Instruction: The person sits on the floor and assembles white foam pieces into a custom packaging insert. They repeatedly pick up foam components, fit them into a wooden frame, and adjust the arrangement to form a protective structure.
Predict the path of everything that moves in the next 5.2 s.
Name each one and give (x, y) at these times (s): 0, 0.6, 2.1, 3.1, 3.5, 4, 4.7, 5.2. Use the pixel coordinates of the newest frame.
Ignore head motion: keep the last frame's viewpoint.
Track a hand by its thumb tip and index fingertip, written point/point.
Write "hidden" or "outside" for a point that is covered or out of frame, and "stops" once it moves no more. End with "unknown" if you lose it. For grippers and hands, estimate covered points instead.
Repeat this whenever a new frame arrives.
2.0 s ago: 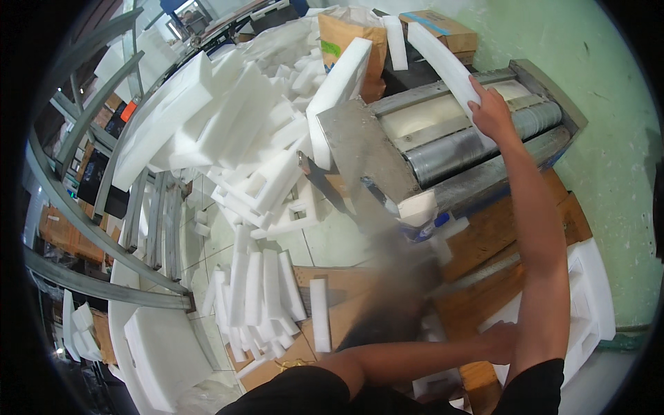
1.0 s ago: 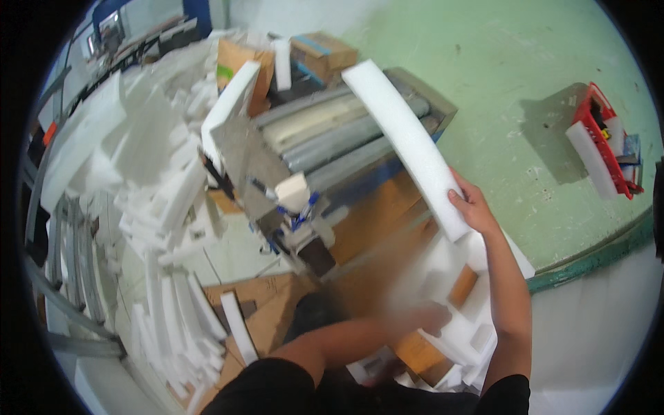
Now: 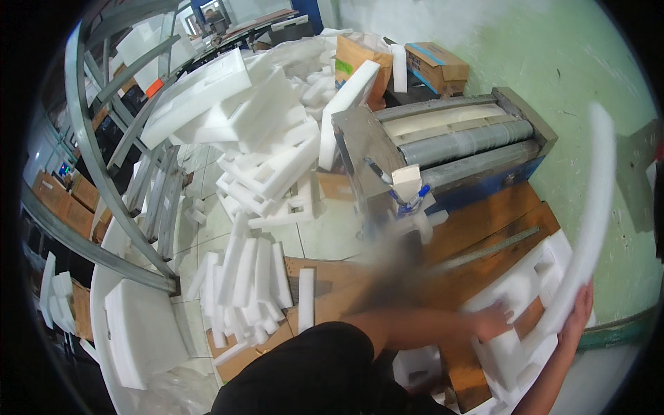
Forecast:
long white foam strip: (591, 228) (602, 316) (511, 329) (509, 333) (504, 332) (504, 333) (507, 345) (514, 353)
left hand: (480, 340)/(508, 327) (476, 313)/(498, 307) (507, 292)/(501, 272) (503, 292)/(494, 275) (502, 293)/(494, 275) (502, 290)/(496, 272) (502, 286)/(496, 268) unknown
right hand: (582, 286)/(583, 274) (568, 359)/(577, 351) (527, 369)/(539, 359) (525, 371)/(534, 354) (522, 374)/(527, 356) (523, 373)/(527, 355) (532, 368)/(542, 354) (546, 364)/(551, 354)

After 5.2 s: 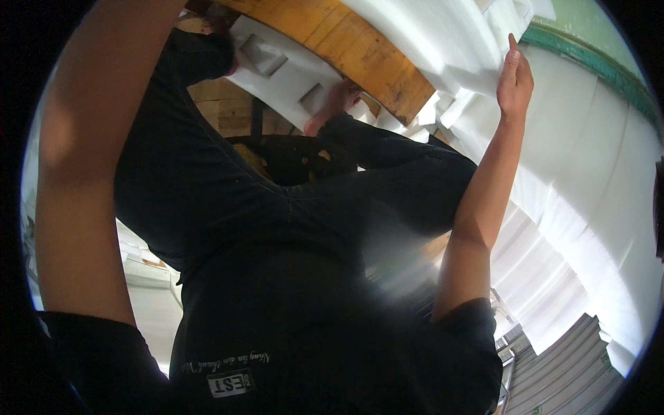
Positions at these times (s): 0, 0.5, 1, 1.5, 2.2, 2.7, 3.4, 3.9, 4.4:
long white foam strip: (446, 26) (452, 33) (441, 31) outside (443, 27) (435, 27) (433, 27) (435, 29) (442, 27)
right hand: (515, 50)/(510, 36) (499, 57)/(505, 38) (488, 91)/(500, 70) (509, 63)/(530, 57) unknown

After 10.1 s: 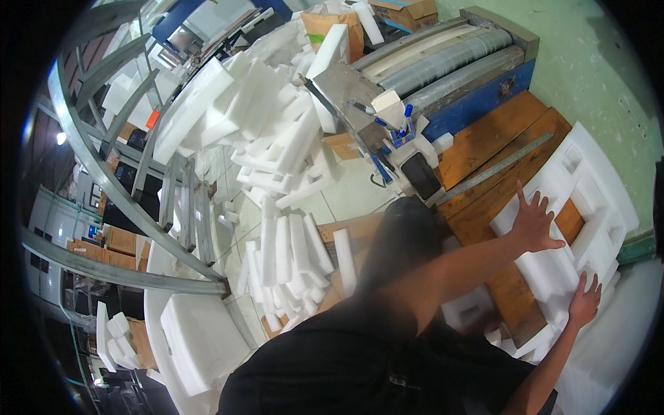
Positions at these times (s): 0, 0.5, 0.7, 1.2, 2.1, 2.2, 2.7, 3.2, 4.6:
long white foam strip: (554, 272) (553, 271) (554, 270) (553, 270) (552, 271) (551, 271) (552, 270) (551, 270) (539, 259)
left hand: (561, 245)/(549, 213) (561, 246)/(549, 213) (560, 245)/(549, 212) (560, 245)/(549, 213) (561, 245)/(549, 214) (560, 244)/(547, 213) (560, 244)/(549, 212) (558, 246)/(548, 211) (548, 232)/(547, 193)
right hand: (584, 275)/(597, 276) (584, 276)/(597, 277) (584, 275)/(596, 276) (583, 276)/(596, 277) (584, 275)/(596, 277) (583, 275)/(595, 277) (584, 275)/(596, 277) (582, 277)/(594, 277) (562, 247)/(582, 251)

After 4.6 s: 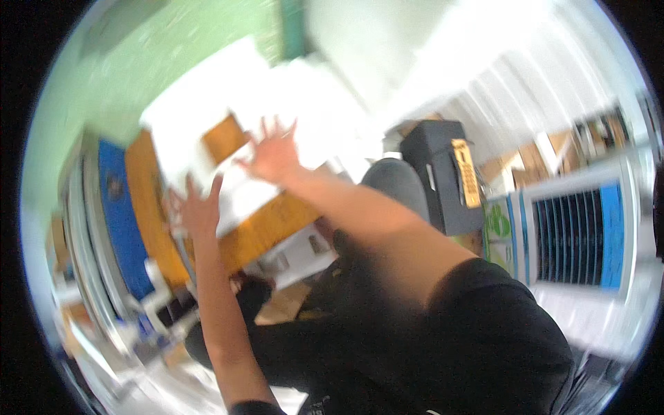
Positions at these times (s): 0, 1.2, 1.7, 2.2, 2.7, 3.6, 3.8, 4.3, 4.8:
long white foam strip: (249, 192) (242, 190) (253, 203) (303, 175) (292, 139) (287, 99) stops
white foam frame with cutouts: (223, 130) (223, 130) (229, 155) (237, 157) (227, 160) (225, 171) stops
narrow white foam strip: outside outside outside outside outside outside outside outside (258, 400)
left hand: (228, 177)/(196, 171) (198, 178)/(176, 173) (184, 254)/(205, 240) (197, 215)/(214, 198) (218, 208)/(220, 202) (238, 256)/(231, 244) (202, 363)/(193, 366) (289, 405)/outside (306, 398)/(299, 406)
right hand: (243, 160)/(258, 127) (233, 171)/(243, 131) (260, 188)/(235, 179) (331, 158)/(305, 149) (325, 154)/(317, 122) (328, 107)/(332, 92) (341, 92)/(347, 78) (382, 91)/(391, 78) (387, 69)/(396, 57)

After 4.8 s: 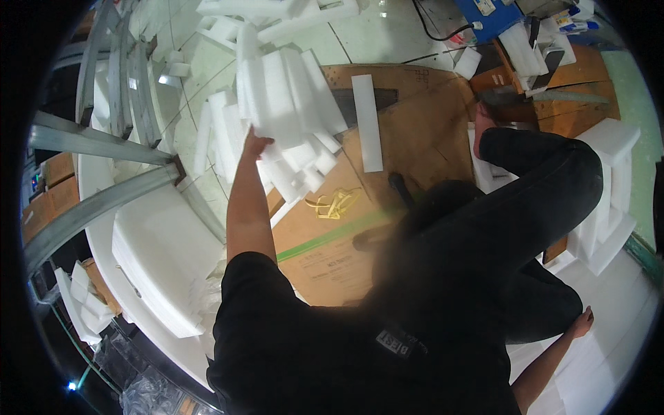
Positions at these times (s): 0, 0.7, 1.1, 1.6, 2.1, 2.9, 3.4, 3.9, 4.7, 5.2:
short white foam strip: hidden hidden (227, 186) (279, 179) (466, 189) (569, 118) (556, 118) (591, 120) (627, 200) (627, 200)
short white foam strip: hidden hidden hidden hidden hidden hidden (300, 142) (300, 142) (292, 144) (270, 91)
narrow white foam strip: (252, 78) (220, 129) (267, 138) (267, 138) hidden hidden hidden hidden hidden hidden
left hand: (263, 148)/(242, 135) (252, 158)/(216, 155) (230, 186)/(228, 179) (270, 186)/(270, 170) (351, 265)/(365, 180) (326, 155)/(326, 112) (316, 132)/(324, 110) (306, 152)/(294, 128) (299, 150)/(295, 157) (313, 123)/(302, 121)
right hand: (593, 293)/(594, 297) (596, 297)/(596, 300) (595, 297)/(595, 301) (590, 299)/(590, 299) (584, 288)/(586, 286) (574, 210)/(576, 191) (561, 189)/(561, 178) (569, 177)/(578, 175) (598, 197)/(614, 197) (591, 201)/(607, 194)

